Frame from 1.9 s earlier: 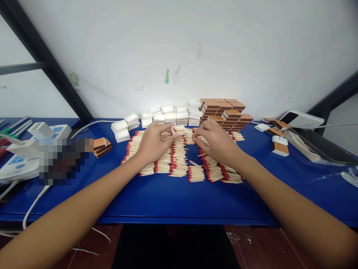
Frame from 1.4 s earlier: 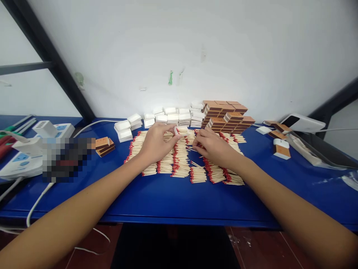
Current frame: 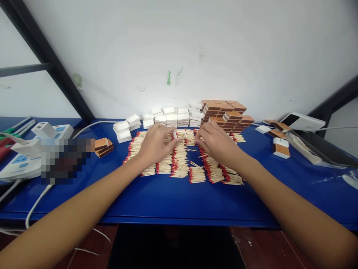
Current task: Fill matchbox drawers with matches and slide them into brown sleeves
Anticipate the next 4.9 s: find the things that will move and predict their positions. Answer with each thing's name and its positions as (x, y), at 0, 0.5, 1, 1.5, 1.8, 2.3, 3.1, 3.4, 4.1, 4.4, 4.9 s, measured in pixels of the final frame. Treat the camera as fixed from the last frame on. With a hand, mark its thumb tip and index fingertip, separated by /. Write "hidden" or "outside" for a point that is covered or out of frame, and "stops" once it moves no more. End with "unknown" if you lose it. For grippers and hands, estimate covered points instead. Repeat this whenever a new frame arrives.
white matchbox drawer: (180, 134) (187, 140) (183, 130) (181, 129) (181, 130) (181, 131) (180, 131) (181, 135) (188, 141) stops
pinch of red-tipped matches: hidden hidden hidden hidden hidden (189, 146) (194, 141) (198, 137) (189, 140) hidden hidden
left hand: (179, 140)/(178, 131) (186, 146)/(187, 139) (181, 135)/(180, 130) (179, 135)/(179, 131) (179, 136)/(179, 129) (179, 136)/(179, 129) (180, 136)/(178, 128) (180, 140)/(180, 131) (188, 147)/(188, 143) (187, 144)/(187, 139) (187, 145)/(187, 143)
right hand: (195, 139)/(196, 143) (190, 139)/(191, 143) (194, 138)/(196, 141) (188, 148)/(191, 151) (192, 146)/(195, 150) (190, 144)/(193, 149) (194, 142)/(196, 147) (198, 136)/(200, 140) (193, 139)/(193, 143) (195, 136)/(194, 140) (194, 140)/(193, 143)

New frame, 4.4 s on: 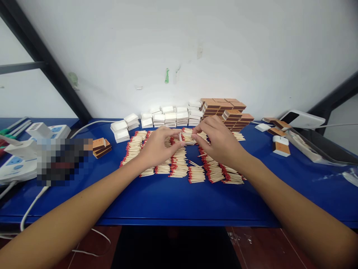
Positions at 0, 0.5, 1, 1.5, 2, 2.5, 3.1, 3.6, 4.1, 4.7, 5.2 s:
white matchbox drawer: (186, 137) (187, 138) (187, 137) (179, 129) (179, 129) (178, 131) (180, 133) (180, 134) (181, 134) (185, 137) (186, 138)
left hand: (186, 143)/(186, 138) (186, 145)/(186, 142) (187, 143)/(186, 139) (177, 134)/(177, 130) (178, 135)/(178, 131) (178, 136)/(177, 131) (179, 140)/(179, 132) (180, 140)/(178, 133) (180, 140)/(179, 133) (184, 143)/(184, 133) (186, 144)/(187, 135)
right hand: (194, 135)/(194, 139) (193, 139)/(193, 142) (194, 135)/(196, 139) (191, 143)/(193, 144) (192, 142)/(193, 145) (195, 138)/(196, 141) (195, 140)/(195, 144) (194, 140)/(196, 144) (196, 133)/(195, 138) (196, 132)/(195, 138) (192, 136)/(193, 140)

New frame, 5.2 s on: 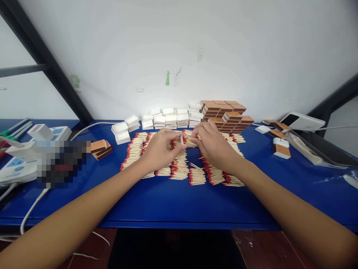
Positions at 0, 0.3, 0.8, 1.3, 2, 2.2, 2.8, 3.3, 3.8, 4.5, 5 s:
white matchbox drawer: (187, 140) (188, 141) (187, 140) (188, 142) (179, 132) (180, 132) (179, 133) (187, 142) (179, 132) stops
left hand: (186, 146)/(188, 137) (187, 146)/(188, 142) (187, 146)/(188, 140) (187, 147)/(189, 142) (177, 136)/(177, 133) (179, 137)/(178, 134) (179, 139)/(177, 131) (187, 147)/(185, 146) (178, 136)/(177, 132) stops
right hand: (192, 138)/(193, 142) (193, 137)/(193, 141) (193, 138)/(193, 142) (193, 138)/(192, 142) (192, 146)/(193, 149) (191, 146)/(193, 149) (195, 142)/(196, 145) (191, 140)/(191, 143) (194, 143)/(194, 146) (193, 147)/(196, 149) (195, 143)/(196, 146)

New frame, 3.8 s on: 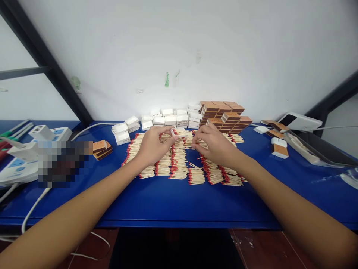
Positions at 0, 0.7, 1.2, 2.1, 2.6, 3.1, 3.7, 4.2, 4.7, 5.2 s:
white matchbox drawer: (178, 132) (179, 132) (178, 133) (183, 137) (178, 132) (178, 133) (178, 134) (186, 139) (185, 139) (183, 136)
left hand: (177, 136)/(177, 132) (177, 137)/(176, 129) (177, 138)/(176, 130) (183, 141)/(182, 138) (177, 137)/(177, 133) (178, 137)/(177, 132) (177, 139)/(176, 131) (185, 143)/(185, 135) (186, 143)/(184, 134) (183, 140)/(182, 136)
right hand: (193, 143)/(194, 146) (192, 147)/(195, 149) (194, 143)/(196, 146) (194, 136)/(190, 138) (191, 145)/(191, 148) (191, 145)/(191, 149) (196, 137)/(196, 139) (193, 135)/(190, 136) (192, 136)/(190, 137) (194, 139)/(194, 141)

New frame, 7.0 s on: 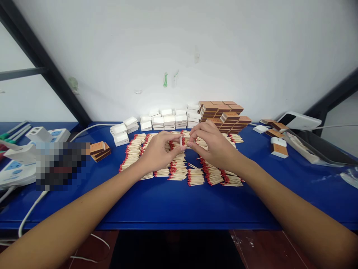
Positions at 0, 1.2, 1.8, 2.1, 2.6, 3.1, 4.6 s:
white matchbox drawer: (186, 141) (186, 141) (187, 141) (187, 141) (187, 140) (187, 140) (182, 134)
left hand: (186, 147)/(187, 143) (187, 146)/(186, 143) (187, 146)/(186, 144) (187, 146)/(187, 143) (186, 146)/(188, 139) (186, 146)/(187, 141) (179, 138)/(178, 132)
right hand: (190, 143)/(192, 146) (191, 140)/(192, 142) (191, 139)/(189, 140) (191, 138)/(188, 140) (191, 139)/(188, 140) (192, 136)/(192, 138) (225, 114)/(233, 111)

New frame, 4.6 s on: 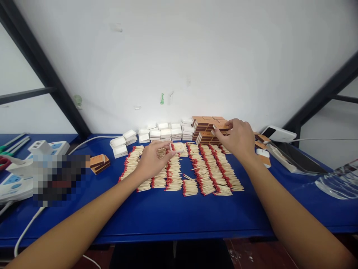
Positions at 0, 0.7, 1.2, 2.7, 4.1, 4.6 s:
brown matchbox sleeve: (223, 127) (192, 141) (190, 140) (186, 139) (176, 151) (169, 142)
left hand: (176, 152)/(174, 145) (177, 151)/(175, 141) (177, 149)/(175, 139) (175, 149)/(171, 139) (181, 159)/(178, 145) (166, 147)/(164, 137)
right hand: (215, 130)/(222, 127) (190, 142)/(190, 137) (188, 142)/(191, 138) (191, 143)/(187, 128) (181, 157)/(178, 135) (185, 153)/(183, 130)

